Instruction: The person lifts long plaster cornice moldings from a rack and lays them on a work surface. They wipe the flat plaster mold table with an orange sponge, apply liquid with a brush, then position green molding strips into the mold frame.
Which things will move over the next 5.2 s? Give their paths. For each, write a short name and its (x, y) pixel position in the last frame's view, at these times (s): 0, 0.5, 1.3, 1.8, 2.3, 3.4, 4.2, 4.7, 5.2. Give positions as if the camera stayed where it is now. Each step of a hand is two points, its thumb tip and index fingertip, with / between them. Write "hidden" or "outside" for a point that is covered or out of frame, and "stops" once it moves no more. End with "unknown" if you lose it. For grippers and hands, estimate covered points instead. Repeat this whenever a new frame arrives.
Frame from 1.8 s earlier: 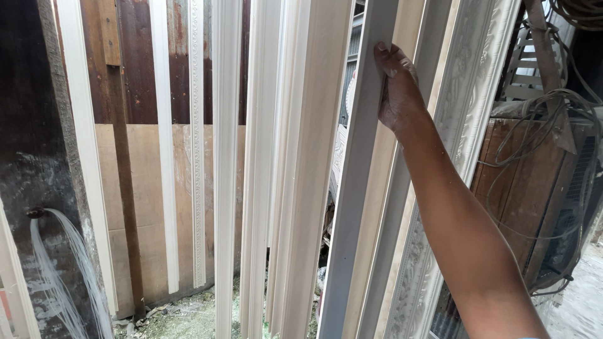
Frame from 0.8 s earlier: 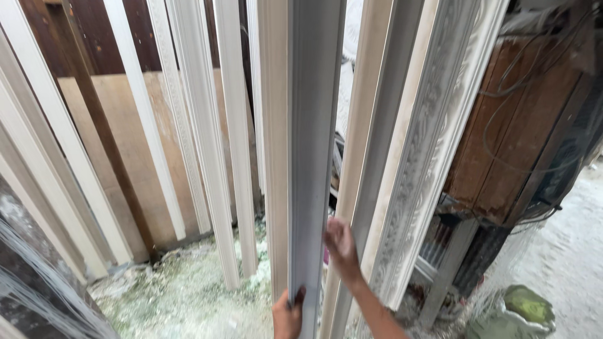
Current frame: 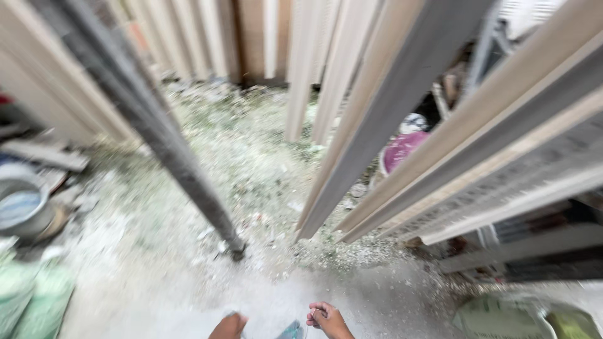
left hand: (253, 313)/(245, 316) outside outside unknown
right hand: (309, 306)/(306, 304) (190, 334)/(188, 335) outside unknown

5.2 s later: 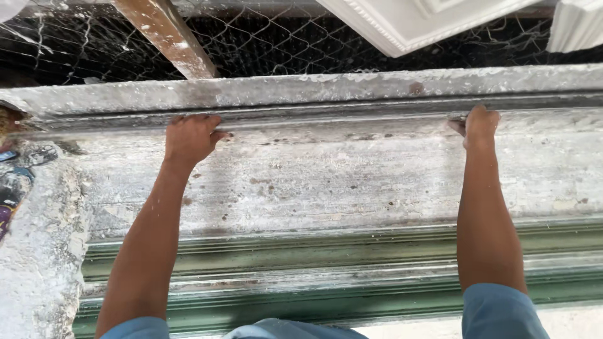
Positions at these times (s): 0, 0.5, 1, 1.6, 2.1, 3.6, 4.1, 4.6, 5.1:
long brown mold strip: (367, 114) (338, 108) (362, 110) stops
long olive green mold strip: (367, 248) (367, 248) (367, 248) (348, 259) (366, 242) (386, 140) (382, 122) (361, 124) (361, 124)
long dark green mold strip: (367, 301) (367, 301) (367, 301) (367, 301) (367, 301) (367, 301) (367, 301) (367, 301) (319, 313)
left hand: (227, 136)/(217, 123) (230, 113)/(219, 89) (138, 222)/(111, 206) (80, 256)/(78, 250) (139, 224)/(129, 208) (248, 148)/(259, 142) (264, 136)/(253, 119) (252, 162)/(250, 132) (111, 307)/(82, 301)
right hand: (479, 106)/(478, 110) (407, 136)/(410, 134) (344, 224)/(342, 228) (352, 252)/(366, 255) (343, 221)/(350, 225) (517, 123)/(543, 135) (473, 124)/(490, 122) (380, 248)/(387, 233) (369, 303)/(400, 296)

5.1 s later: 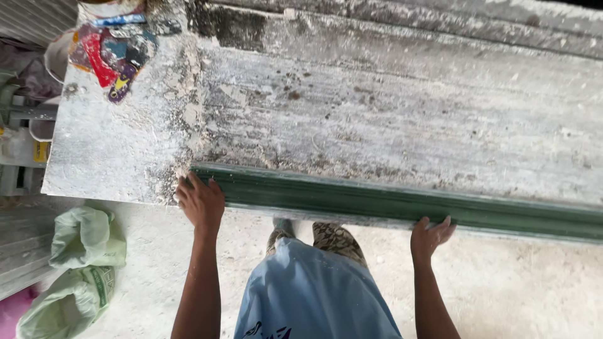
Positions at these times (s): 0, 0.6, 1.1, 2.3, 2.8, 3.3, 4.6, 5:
long dark green mold strip: (396, 204) (392, 206) (410, 180) (493, 101) (471, 49) (308, 24) stops
left hand: (214, 176)/(190, 165) (184, 169)/(179, 164) (301, 139)/(291, 118) (340, 87)/(343, 87) (342, 56)/(340, 41) (344, 57)/(344, 26) (114, 232)/(146, 202) (101, 174)/(116, 164)
right hand: (425, 215)/(453, 214) (455, 220)/(448, 220) (458, 165)/(448, 172) outside (575, 83)/(581, 93) (509, 85)/(515, 79) (148, 220)/(132, 215) (184, 150)/(181, 133)

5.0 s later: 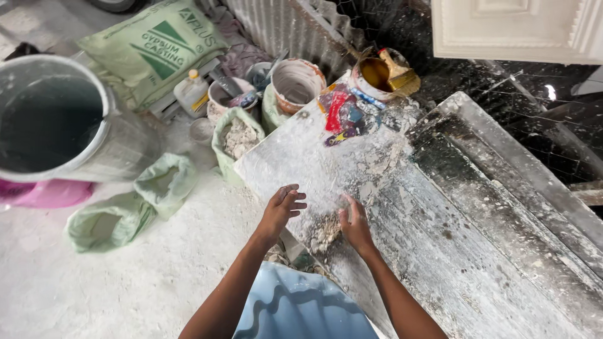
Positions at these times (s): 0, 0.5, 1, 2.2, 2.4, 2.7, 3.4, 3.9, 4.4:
putty knife with purple and yellow handle: (344, 135) (344, 135) (349, 140) (360, 150) (350, 154) (344, 164) (375, 179) (355, 168) (361, 177)
orange plastic scraper: (326, 98) (326, 98) (332, 93) (305, 127) (304, 136) (315, 146) (305, 170) stops
maroon plastic scraper: (334, 104) (334, 104) (337, 107) (306, 119) (308, 126) (321, 137) (343, 160) (308, 118) (335, 125)
left hand: (293, 192)/(299, 187) (310, 143)/(309, 142) (335, 114)/(335, 110) (298, 115)/(288, 110) (292, 120)/(287, 121) (304, 130)/(303, 128) (293, 161)/(284, 151) (299, 126)/(295, 128) (330, 134)/(329, 137)
right hand: (341, 210)/(346, 195) (339, 164)/(348, 152) (329, 146)/(355, 135) (357, 171)/(364, 155) (345, 171)/(356, 159) (335, 170)/(341, 177) (359, 185)/(365, 187) (347, 180)/(356, 186) (359, 188)/(366, 193)

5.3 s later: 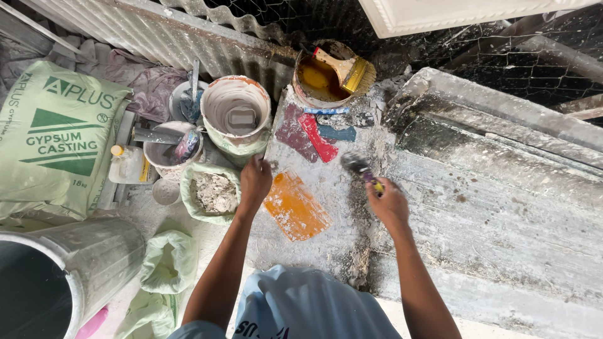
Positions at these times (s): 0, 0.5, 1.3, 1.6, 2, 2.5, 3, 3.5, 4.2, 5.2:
putty knife with purple and yellow handle: (366, 175) (321, 166) (298, 207) (289, 220) (303, 223) (290, 225) (287, 226) (314, 233) (292, 225) (313, 231)
orange plastic scraper: (295, 206) (295, 202) (284, 223) (276, 233) (273, 263) (296, 258) (295, 251) (275, 240) (296, 242) (288, 218)
left hand: (266, 160)/(261, 152) (284, 198)/(257, 186) (261, 209)/(260, 207) (253, 221)/(253, 220) (258, 244)/(252, 244) (313, 248)/(309, 242) (306, 233)/(300, 224) (287, 218)/(286, 217) (317, 225)/(312, 222) (286, 220)/(285, 219)
right hand: (371, 184)/(378, 179) (327, 173)/(332, 161) (309, 210)/(306, 196) (299, 216)/(295, 202) (312, 220)/(313, 207) (310, 233)/(317, 229) (308, 237)/(309, 226) (318, 228)/(318, 225) (317, 223)/(323, 233) (324, 222)/(325, 227)

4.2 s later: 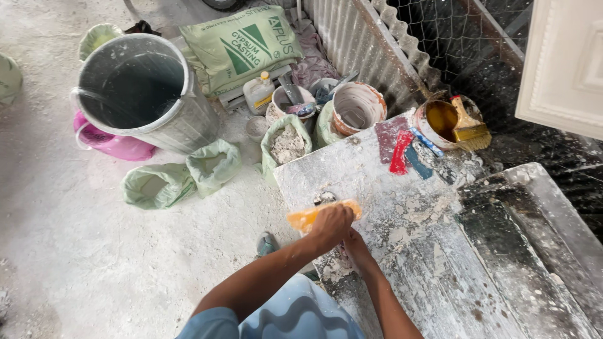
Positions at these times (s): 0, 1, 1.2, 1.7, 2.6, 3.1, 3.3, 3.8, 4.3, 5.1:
putty knife with purple and yellow handle: (329, 202) (340, 217) (366, 208) (410, 150) (417, 160) stops
orange plastic scraper: (320, 215) (334, 191) (320, 179) (322, 193) (398, 209) (403, 230) (403, 206) (429, 201) (404, 219) (479, 240)
left hand: (343, 223)/(342, 217) (328, 195)/(328, 195) (316, 186)/(316, 180) (314, 198)/(321, 186) (387, 216)/(390, 210) (406, 227)/(415, 219) (410, 203)/(424, 192) (434, 203)/(444, 191) (420, 209)/(428, 189) (474, 237)/(481, 230)
right hand: (342, 227)/(338, 239) (350, 226)/(345, 234) (381, 222)/(378, 228) (408, 171)/(425, 157) (424, 316)/(438, 310) (434, 330)/(446, 326) outside outside outside outside

